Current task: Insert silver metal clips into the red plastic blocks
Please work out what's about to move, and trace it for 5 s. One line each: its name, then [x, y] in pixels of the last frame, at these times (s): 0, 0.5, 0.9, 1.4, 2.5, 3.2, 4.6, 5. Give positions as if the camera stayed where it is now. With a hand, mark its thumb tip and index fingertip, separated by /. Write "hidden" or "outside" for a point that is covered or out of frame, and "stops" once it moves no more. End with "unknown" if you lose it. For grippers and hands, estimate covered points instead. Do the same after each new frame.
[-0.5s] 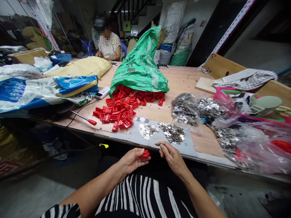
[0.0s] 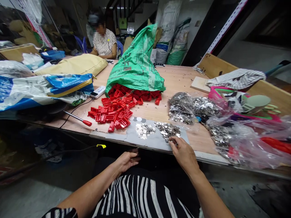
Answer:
left hand: [138, 155]/[138, 150] [135, 154]/[136, 150] [134, 155]/[136, 150] [135, 155]/[136, 150] [134, 156]/[135, 151] [134, 156]/[135, 151] [133, 156]/[135, 152] [146, 162]/[150, 161]
right hand: [171, 141]/[169, 139] [167, 138]/[168, 139] [164, 138]/[163, 138] [167, 141]/[165, 139] [166, 139]/[162, 137] [165, 143]/[162, 142] [156, 139]/[154, 140] [170, 142]/[168, 142]

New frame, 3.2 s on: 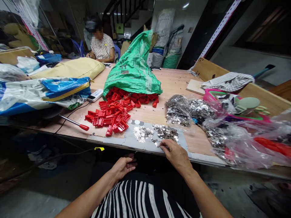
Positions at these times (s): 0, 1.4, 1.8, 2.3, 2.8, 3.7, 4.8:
red plastic block: hidden hidden [115, 128] [115, 128] [115, 128] [113, 130] [134, 140]
left hand: [133, 160]/[134, 154] [132, 160]/[133, 155] [145, 166]/[148, 164] unknown
right hand: [163, 145]/[161, 145] [154, 142]/[152, 143] [168, 144]/[166, 144] [162, 145]/[161, 146] [166, 144]/[165, 143] [167, 145]/[166, 144] unknown

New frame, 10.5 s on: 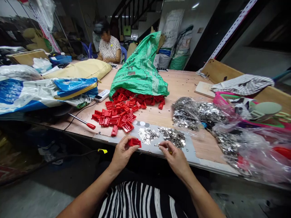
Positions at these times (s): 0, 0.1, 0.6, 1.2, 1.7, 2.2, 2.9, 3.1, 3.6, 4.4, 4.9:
red plastic block: [135, 143] [132, 141] [134, 146] [134, 146] [137, 146] [141, 147] [139, 144] stops
thin metal insertion tool: [163, 146] [168, 142] hidden hidden [156, 145] [153, 146] [149, 148] [146, 148] [146, 148] [144, 150] [147, 151]
left hand: [139, 146]/[137, 140] [136, 143]/[134, 137] [138, 148]/[136, 142] [138, 148]/[136, 142] [140, 149]/[139, 139] [144, 153]/[143, 142] [143, 149]/[142, 141] [143, 148]/[142, 140] [143, 148]/[144, 139] stops
right hand: [160, 146]/[160, 147] [167, 143]/[166, 143] [158, 141]/[156, 142] [155, 140]/[155, 141] [146, 147]/[150, 146] [145, 150]/[150, 151] [150, 151]/[146, 148] [150, 150]/[147, 150] [150, 149]/[146, 150] [148, 150]/[146, 151] [147, 149]/[144, 149]

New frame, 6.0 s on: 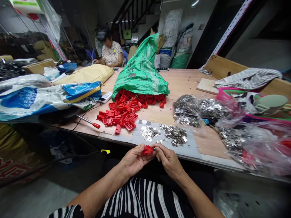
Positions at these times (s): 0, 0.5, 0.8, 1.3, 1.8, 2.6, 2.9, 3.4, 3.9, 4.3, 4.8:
red plastic block: [147, 150] [145, 161] hidden hidden hidden hidden hidden hidden hidden hidden hidden
thin metal insertion tool: [155, 148] [153, 160] [164, 165] [165, 167] [177, 174] [178, 172] [178, 172] [177, 171] [177, 170] [179, 172] [178, 173]
left hand: [145, 144]/[147, 146] [144, 155]/[144, 157] [139, 156]/[139, 154] [134, 155]/[133, 153] [134, 157]/[133, 154] [151, 172]/[157, 162] unknown
right hand: [155, 147]/[149, 148] [151, 165]/[150, 156] [162, 168]/[160, 163] [164, 169]/[161, 165] [176, 174]/[173, 171] [177, 172]/[173, 170] [177, 172]/[172, 171] [175, 172]/[172, 169] [175, 172]/[172, 169] [176, 173]/[173, 170] [177, 174]/[174, 171]

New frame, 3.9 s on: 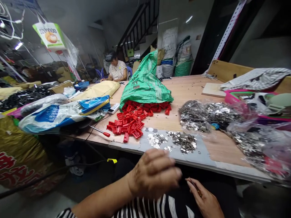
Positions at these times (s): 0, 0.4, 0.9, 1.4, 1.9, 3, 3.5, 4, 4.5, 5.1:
red plastic block: hidden hidden [140, 144] [151, 166] [150, 169] [149, 157] [154, 151] [158, 153] [160, 155] [154, 150]
thin metal insertion tool: [191, 181] [193, 184] [193, 184] [189, 177] [173, 151] [170, 146] [170, 142] [169, 146] [172, 146] [171, 150]
left hand: [156, 169]/[157, 161] [139, 138]/[135, 129] [142, 148]/[138, 136] [157, 173]/[153, 159] [159, 179]/[155, 163] [150, 153]/[151, 157] [159, 147]/[157, 145] [161, 143]/[161, 148] [162, 146]/[161, 150] [161, 155]/[155, 142]
right hand: [188, 184]/[185, 181] [190, 185]/[187, 182] [190, 186]/[187, 183] [187, 177]/[184, 175] [172, 151]/[170, 148] [168, 146]/[167, 146] [166, 141]/[167, 143] [165, 145]/[165, 148] [165, 147]/[167, 150] [167, 151]/[167, 151]

